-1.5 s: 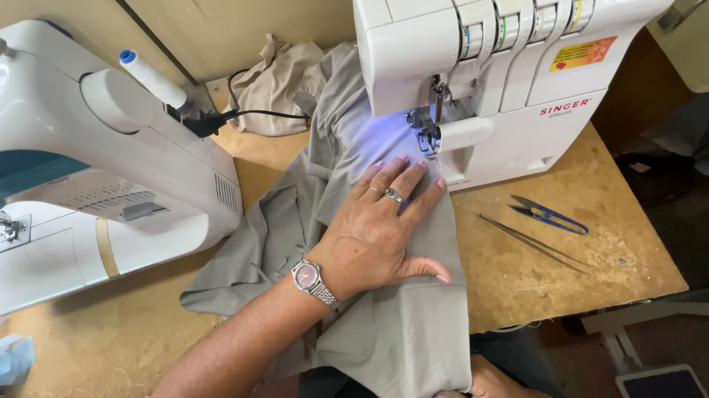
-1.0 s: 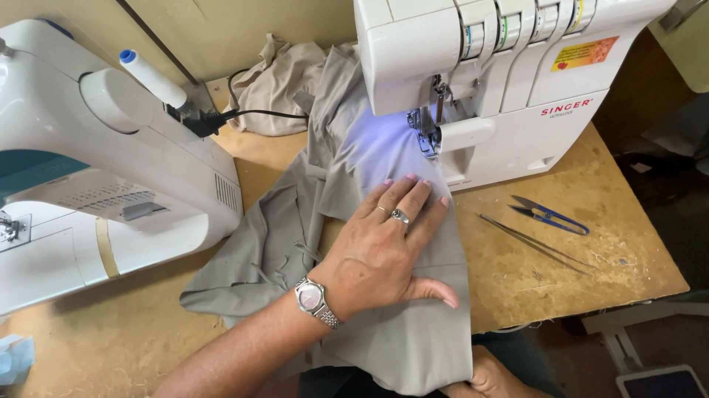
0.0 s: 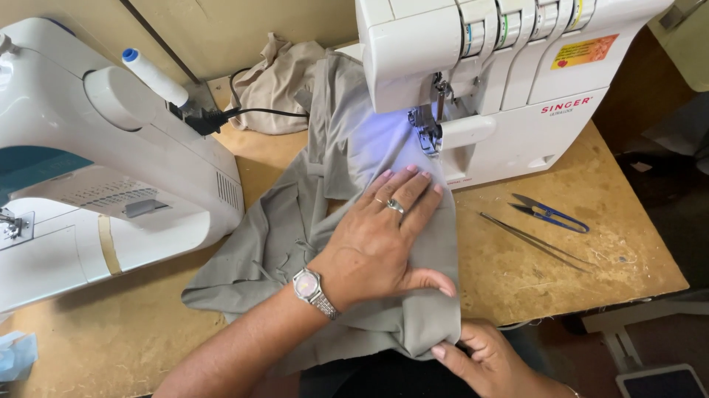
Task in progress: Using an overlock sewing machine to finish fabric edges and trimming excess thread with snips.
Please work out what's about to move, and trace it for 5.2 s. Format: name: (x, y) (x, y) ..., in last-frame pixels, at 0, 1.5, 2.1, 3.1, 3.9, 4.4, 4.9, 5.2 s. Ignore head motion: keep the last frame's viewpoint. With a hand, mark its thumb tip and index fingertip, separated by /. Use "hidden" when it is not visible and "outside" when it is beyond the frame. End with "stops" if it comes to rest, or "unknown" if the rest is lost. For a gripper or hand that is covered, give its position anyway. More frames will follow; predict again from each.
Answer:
grey fabric garment: (349, 197) (355, 240) (306, 273) (292, 257) (327, 225) (327, 225) (365, 221) (373, 214)
white rectangular cloth piece: hidden hidden hidden (292, 287) (346, 321) (276, 39) stops
thin grey fabric scrap: hidden (191, 290) (191, 290) (191, 290) (140, 368) hidden hidden hidden
left hand: (455, 297)/(439, 190) (361, 345)/(342, 321) (230, 298)/(229, 303) (275, 359)/(256, 315) (126, 378)/(155, 359) outside/(302, 397) (452, 299)/(412, 276) (424, 281)/(391, 254)
right hand: (435, 349)/(432, 354) (471, 259)/(430, 250) (293, 367)/(295, 282) (301, 205)/(316, 180) (271, 325)/(271, 334) (279, 289)/(267, 243) (488, 267)/(475, 261) (479, 264)/(440, 240)

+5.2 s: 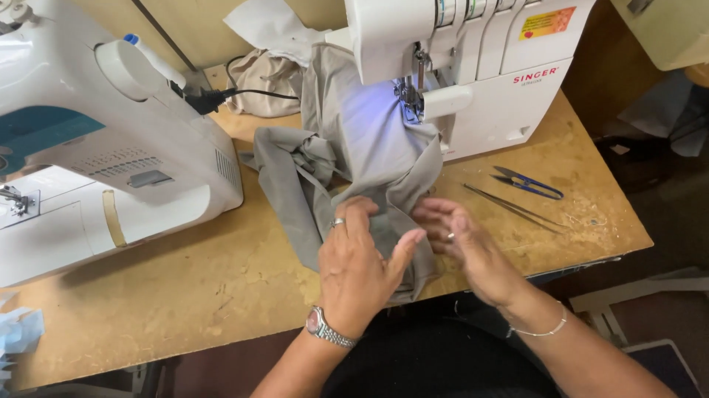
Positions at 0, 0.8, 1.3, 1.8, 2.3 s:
grey fabric garment: (360, 177) (360, 177) (352, 183) (362, 198) (362, 198)
long metal tweezers: (513, 207) (513, 207) (513, 207) (545, 221) (521, 288)
left hand: (407, 235)/(377, 215) (468, 283)/(430, 244) (432, 227)/(412, 162) (505, 369)/(508, 315) (515, 363)/(506, 301)
right hand: (456, 220)/(424, 207) (430, 233)/(420, 229) (457, 248)/(454, 237) (546, 241)/(543, 226) (552, 288)/(554, 280)

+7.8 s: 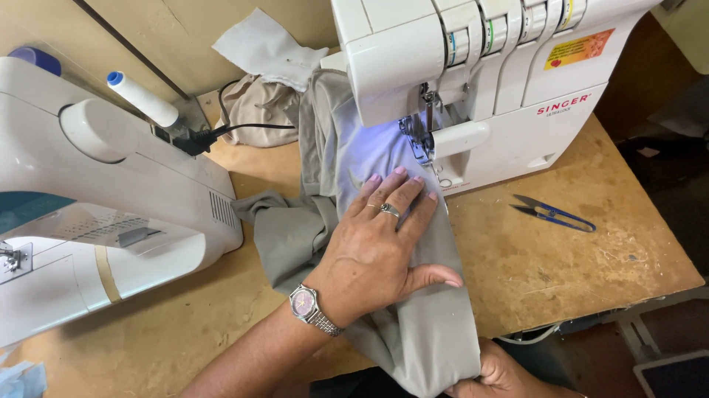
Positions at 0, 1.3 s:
right hand: outside (440, 361)/(448, 373)

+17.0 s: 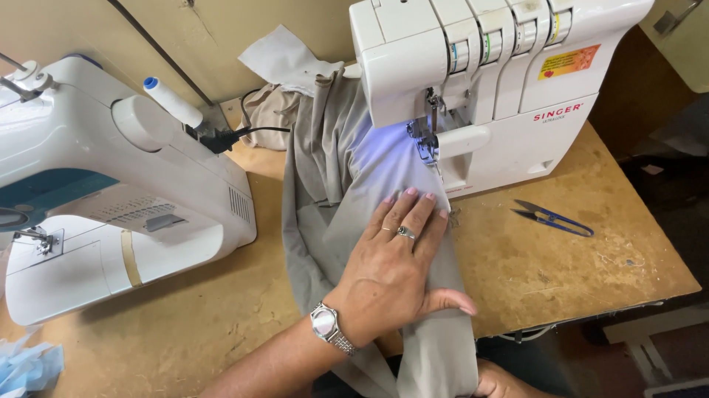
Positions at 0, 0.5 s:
left hand: (476, 312)/(442, 213) (464, 282)/(442, 195)

